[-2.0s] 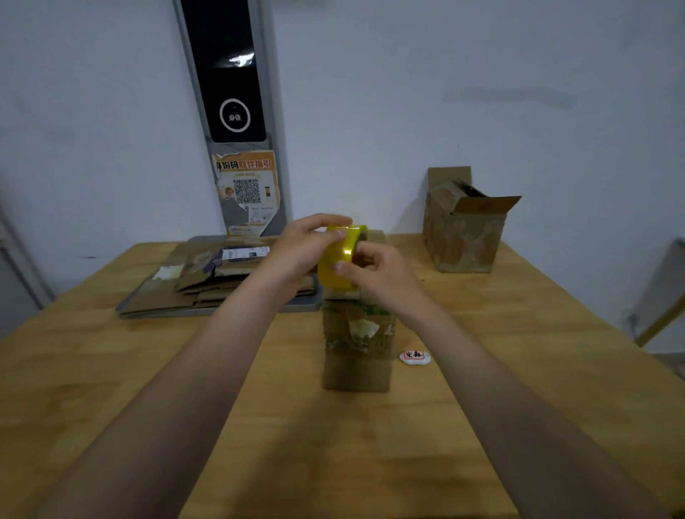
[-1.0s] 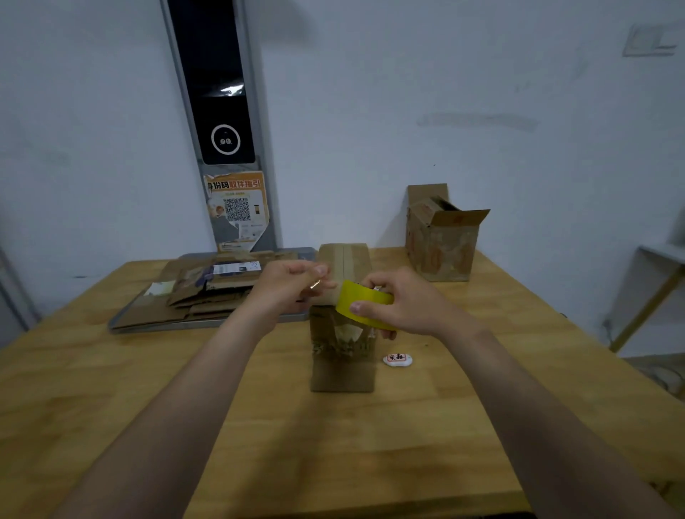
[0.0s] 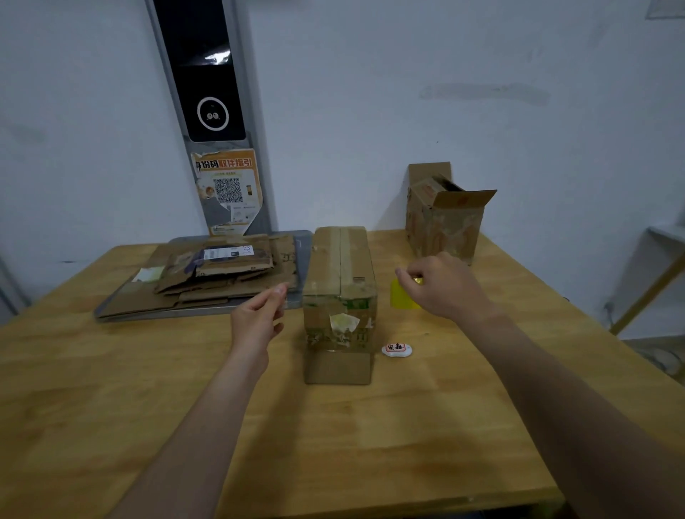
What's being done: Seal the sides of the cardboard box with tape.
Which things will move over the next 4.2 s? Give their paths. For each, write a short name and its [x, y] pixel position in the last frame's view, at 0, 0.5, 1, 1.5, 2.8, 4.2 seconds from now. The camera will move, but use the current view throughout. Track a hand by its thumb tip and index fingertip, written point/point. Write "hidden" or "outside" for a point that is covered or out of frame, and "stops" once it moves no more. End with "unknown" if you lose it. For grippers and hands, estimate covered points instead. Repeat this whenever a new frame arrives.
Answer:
yellow tape roll: [410, 293] [394, 297] [383, 292] [377, 292] [373, 293] [389, 290]
cardboard box with green print: [340, 300] [340, 300] [336, 282] [335, 278] stops
left hand: [282, 286]/[282, 284] [294, 288]/[297, 287] [296, 285]/[304, 286] [341, 262]/[307, 252] [349, 268]/[333, 262] [335, 298]/[342, 268]
right hand: [399, 268]/[426, 293] [378, 273]/[405, 297] [362, 275]/[387, 287] [370, 266]/[376, 281] [366, 263]/[376, 282] [373, 285]/[393, 291]

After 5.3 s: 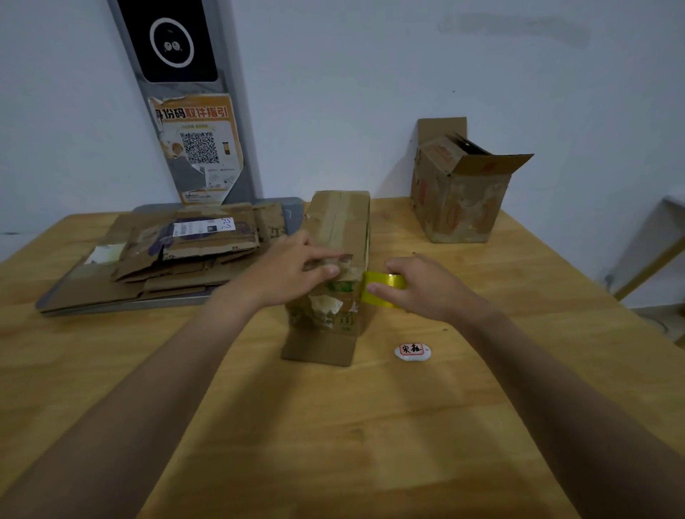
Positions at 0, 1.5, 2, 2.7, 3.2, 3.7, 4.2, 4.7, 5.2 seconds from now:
yellow tape roll: [386, 289] [382, 299] [399, 297] [371, 295] [387, 310] [370, 282] [361, 222] [360, 228] [320, 265]
cardboard box with green print: [333, 270] [337, 273] [341, 273] [330, 274] [332, 273] [342, 191] [356, 248] stops
left hand: [336, 266]/[346, 252] [356, 282]/[355, 259] [355, 282]/[353, 258] [274, 274]/[262, 246] [276, 322]/[264, 321] [261, 202]/[258, 184] [304, 81]/[315, 71] [405, 168]/[353, 160] [361, 224]/[353, 240]
right hand: [368, 283]/[392, 289] [370, 295]/[390, 301] [381, 288]/[409, 298] [353, 281]/[341, 236] [362, 290]/[328, 256] [378, 237]/[360, 181] [410, 138]/[403, 137] [376, 161]/[378, 146] [379, 174]/[388, 152]

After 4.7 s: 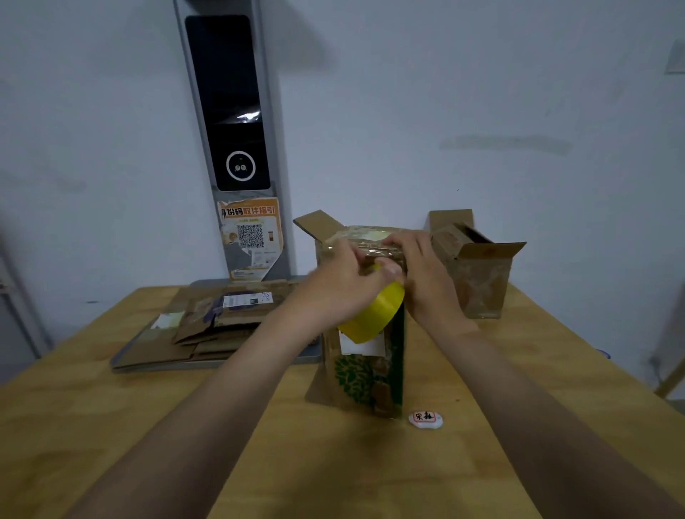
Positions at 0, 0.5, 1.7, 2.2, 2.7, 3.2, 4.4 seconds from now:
yellow tape roll: [369, 304] [341, 333] [348, 334] [347, 333] [342, 333] [334, 347] [321, 327]
small white box cutter with red label: [425, 418] [425, 418] [464, 319] [402, 285] [415, 299] [443, 406] [438, 415]
left hand: [398, 264]/[365, 256] [372, 301]/[366, 313] [371, 297]/[372, 315] [384, 287]/[379, 309] [377, 293]/[370, 309] [364, 308]/[360, 325] [324, 276]/[310, 282]
right hand: [382, 256]/[384, 245] [384, 265]/[392, 249] [470, 321]/[456, 315] [388, 282]/[400, 282] [398, 297]/[411, 299] [441, 412]/[432, 394] [381, 222]/[392, 232]

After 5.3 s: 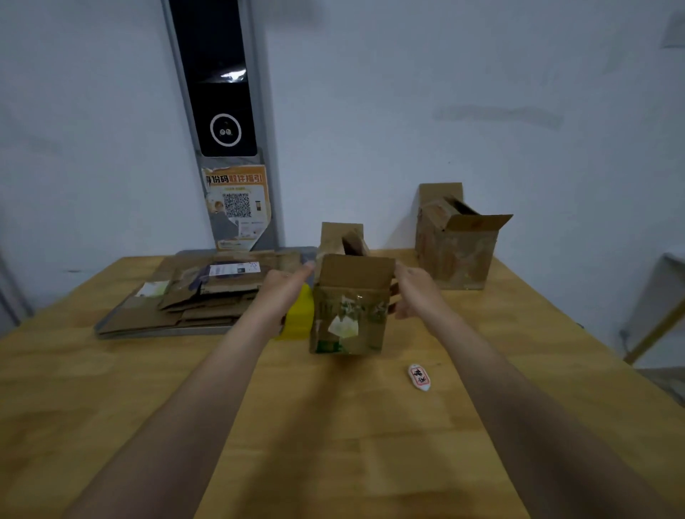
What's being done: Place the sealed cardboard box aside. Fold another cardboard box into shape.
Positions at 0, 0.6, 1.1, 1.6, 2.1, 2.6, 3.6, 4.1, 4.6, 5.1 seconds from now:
yellow tape roll: [296, 312] [277, 308] [293, 319] [292, 322] [310, 299] [352, 258] [288, 252] [163, 273] [157, 283] [192, 259]
cardboard box with green print: [351, 296] [349, 313] [348, 311] [347, 311] [372, 302] [398, 263] [398, 245] stops
cardboard box with purple logo: [219, 280] [219, 280] [219, 280] [219, 280] [219, 280] [219, 280] [219, 280] [219, 280] [223, 277] [243, 255]
left hand: [314, 257]/[310, 278] [348, 315]/[307, 294] [307, 299]/[300, 291] [312, 305]/[299, 293] [356, 303]/[334, 278] [385, 260]/[368, 243] [318, 270]/[314, 247] [197, 290]/[189, 269] [192, 292]/[185, 274] [211, 264]/[201, 252]
right hand: [393, 260]/[383, 279] [356, 315]/[365, 312] [394, 312]/[367, 274] [371, 300]/[383, 262] [396, 306]/[406, 309] [416, 263]/[426, 261] [383, 274]/[393, 259] [278, 282]/[278, 274] [254, 292]/[265, 280] [278, 265]/[287, 247]

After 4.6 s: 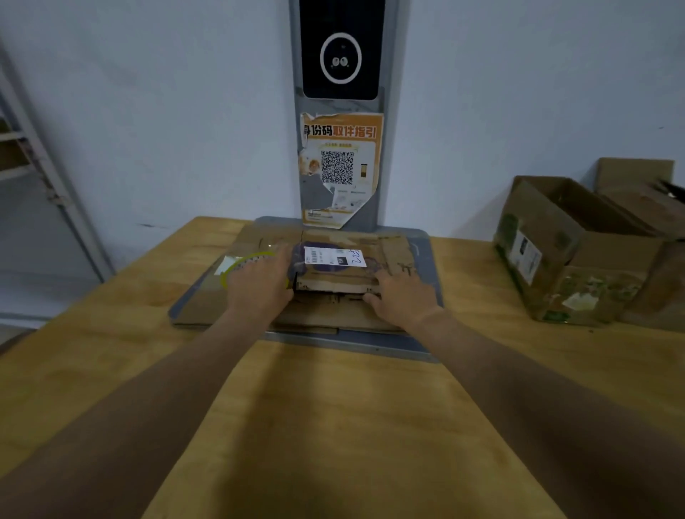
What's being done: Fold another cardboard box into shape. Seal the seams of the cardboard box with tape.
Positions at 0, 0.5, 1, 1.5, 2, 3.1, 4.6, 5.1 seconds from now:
yellow tape roll: [246, 268] [304, 248] [363, 305] [396, 377] [376, 406] [399, 371] [625, 364] outside
cardboard box with purple logo: [326, 268] [372, 249] [533, 370] [573, 491] [586, 512] [589, 517] outside outside
left hand: [287, 285]/[280, 259] [329, 257]/[316, 238] [424, 245]/[413, 257] [503, 305]/[449, 326] [419, 346]/[413, 348] [463, 326]/[409, 309] [554, 278]/[533, 291] [497, 278]/[538, 285]
right hand: [365, 293]/[377, 277] [416, 267]/[433, 241] [643, 245]/[642, 217] [639, 344]/[621, 338] outside/[668, 413] [646, 384]/[630, 393] outside/[682, 402] outside

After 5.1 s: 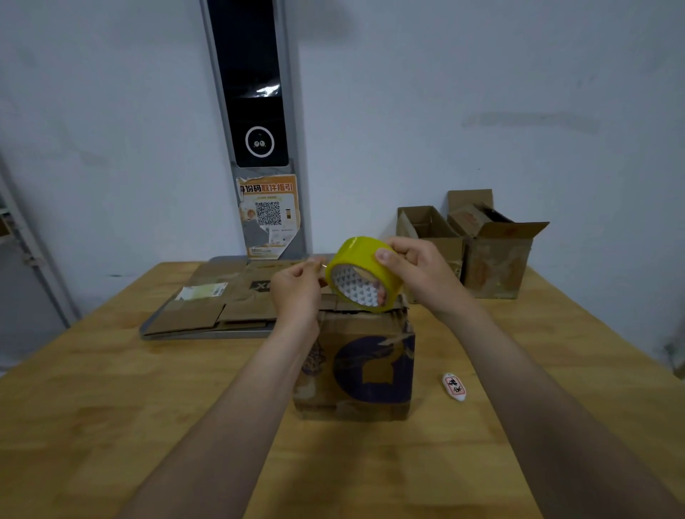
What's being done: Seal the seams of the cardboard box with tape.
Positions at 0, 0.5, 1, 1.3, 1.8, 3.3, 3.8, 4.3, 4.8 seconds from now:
yellow tape roll: [364, 274] [377, 287] [376, 285] [384, 274] [401, 282] [376, 286] [395, 278] [403, 282] [394, 284]
left hand: [311, 259]/[325, 259] [328, 267]/[331, 264] [315, 259]/[321, 265] [310, 259]/[311, 263] [286, 264]/[285, 268] [334, 333]/[325, 278] [332, 343]/[322, 285] [357, 344]/[326, 284] [372, 340]/[353, 288]
right hand: [375, 250]/[371, 267] [365, 296]/[381, 262] [388, 282]/[383, 256] [398, 257]/[393, 240] [416, 270]/[408, 240] [393, 278]/[390, 269] [419, 275]/[391, 245] [412, 286]/[415, 263] [409, 282]/[405, 258]

